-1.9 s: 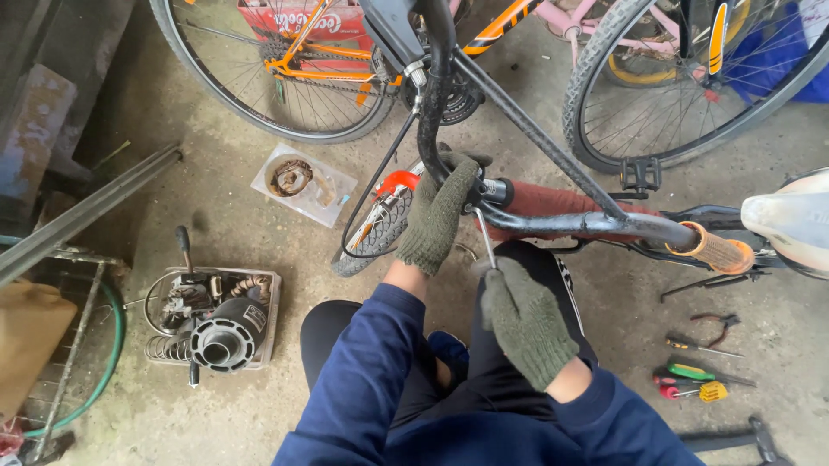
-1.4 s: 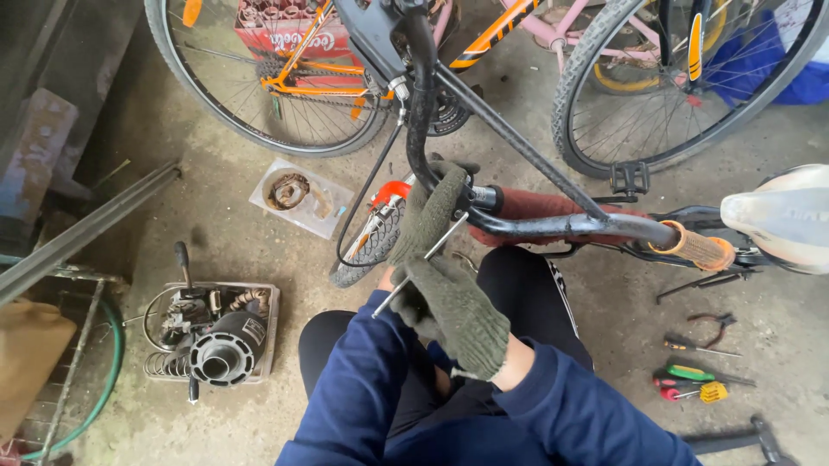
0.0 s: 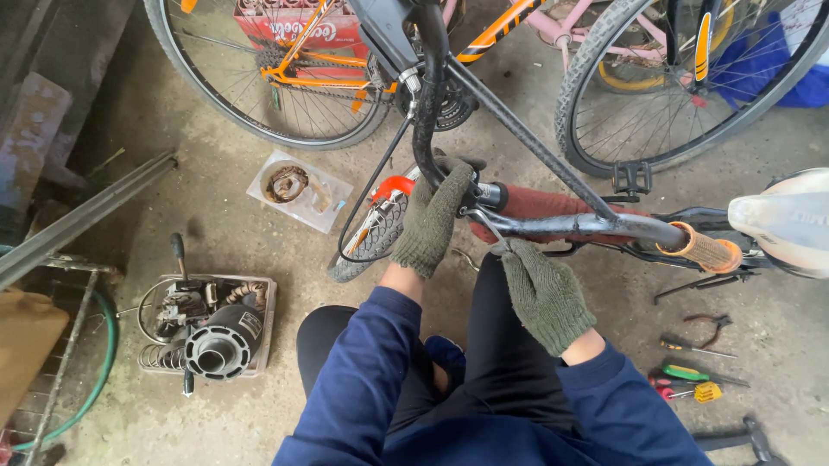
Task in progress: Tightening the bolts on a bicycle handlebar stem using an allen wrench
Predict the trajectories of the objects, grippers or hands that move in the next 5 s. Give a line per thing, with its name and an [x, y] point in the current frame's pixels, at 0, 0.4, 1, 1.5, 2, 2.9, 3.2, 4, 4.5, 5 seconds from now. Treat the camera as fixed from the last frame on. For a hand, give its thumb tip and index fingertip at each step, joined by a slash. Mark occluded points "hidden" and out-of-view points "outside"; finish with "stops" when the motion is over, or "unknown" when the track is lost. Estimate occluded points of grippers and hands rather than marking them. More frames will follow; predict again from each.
silver allen wrench: [496, 233] [492, 231] [500, 236] [497, 238] [498, 237] [477, 246] [475, 249] [448, 273] [484, 231] [479, 211]
right hand: [509, 267]/[510, 243] [509, 269]/[513, 239] [494, 281]/[507, 248] [509, 266]/[513, 246] [509, 270]/[510, 250] [470, 281]/[468, 294] [468, 286]/[463, 292] [440, 249]/[444, 257] [478, 252]/[488, 223] [477, 238]/[486, 212]

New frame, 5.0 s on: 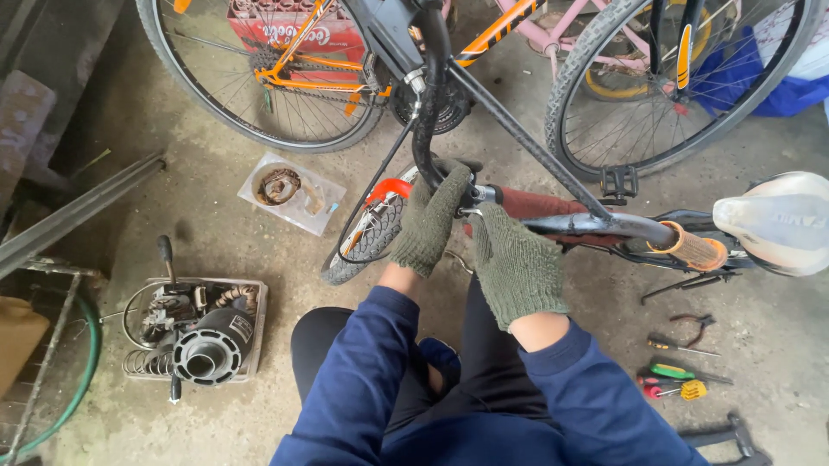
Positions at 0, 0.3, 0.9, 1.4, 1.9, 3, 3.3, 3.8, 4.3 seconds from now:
silver allen wrench: [474, 212] [473, 214] [474, 209] [473, 212] [482, 254] [489, 230] [489, 226] [486, 227] [482, 236]
right hand: [473, 239]/[481, 214] [476, 232]/[481, 213] [479, 228]/[490, 216] [464, 235]/[479, 228] [477, 312]/[488, 307] [484, 254]/[485, 234] [493, 259]/[495, 233] [496, 252]/[494, 225] [483, 270]/[471, 265]

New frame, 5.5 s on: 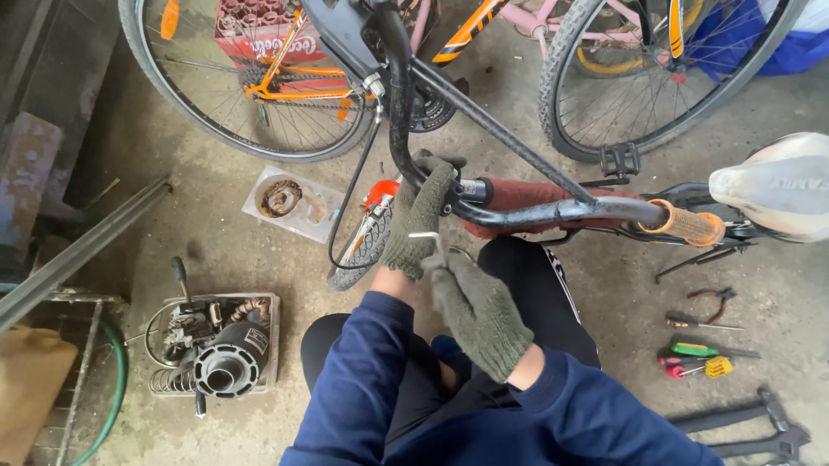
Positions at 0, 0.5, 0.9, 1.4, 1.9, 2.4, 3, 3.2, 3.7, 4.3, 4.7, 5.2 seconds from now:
silver allen wrench: [438, 246] [477, 223] [470, 228] [453, 237] [421, 260] [470, 223] [466, 220] [463, 224] [415, 270] [430, 243] [482, 234] [475, 219]
right hand: [433, 278]/[442, 266] [481, 249]/[488, 227] [487, 256]/[480, 226] [429, 255]/[429, 246] [412, 291]/[389, 281] [474, 258]/[482, 231] [489, 252]/[483, 220] [483, 253]/[476, 224] [408, 252]/[402, 281] [422, 285]/[406, 261] [490, 259]/[488, 242] [487, 246]/[478, 215]

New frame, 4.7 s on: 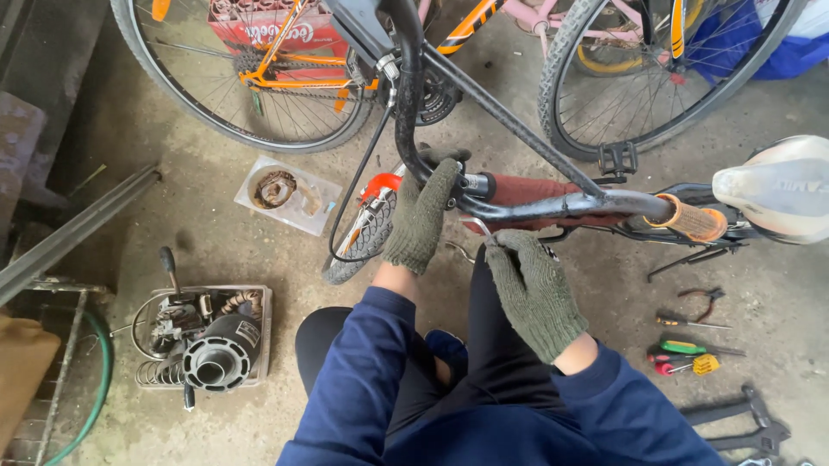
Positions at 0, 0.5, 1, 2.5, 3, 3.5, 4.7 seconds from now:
silver allen wrench: [486, 232] [478, 217] [467, 225] [467, 226] [471, 259] [476, 264] [389, 228]
right hand: [493, 257]/[492, 240] [490, 244]/[482, 213] [482, 251]/[477, 219] [467, 259]/[454, 244] [471, 258]/[466, 248] [511, 252]/[513, 224] [418, 237]/[430, 203]

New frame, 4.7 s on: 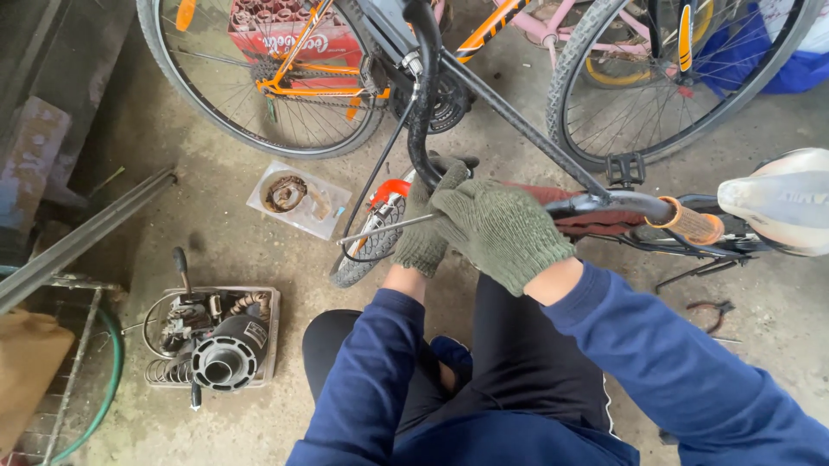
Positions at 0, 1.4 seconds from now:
silver allen wrench: [399, 225] [477, 211]
right hand: [427, 235]/[440, 202] [489, 237]/[483, 199]

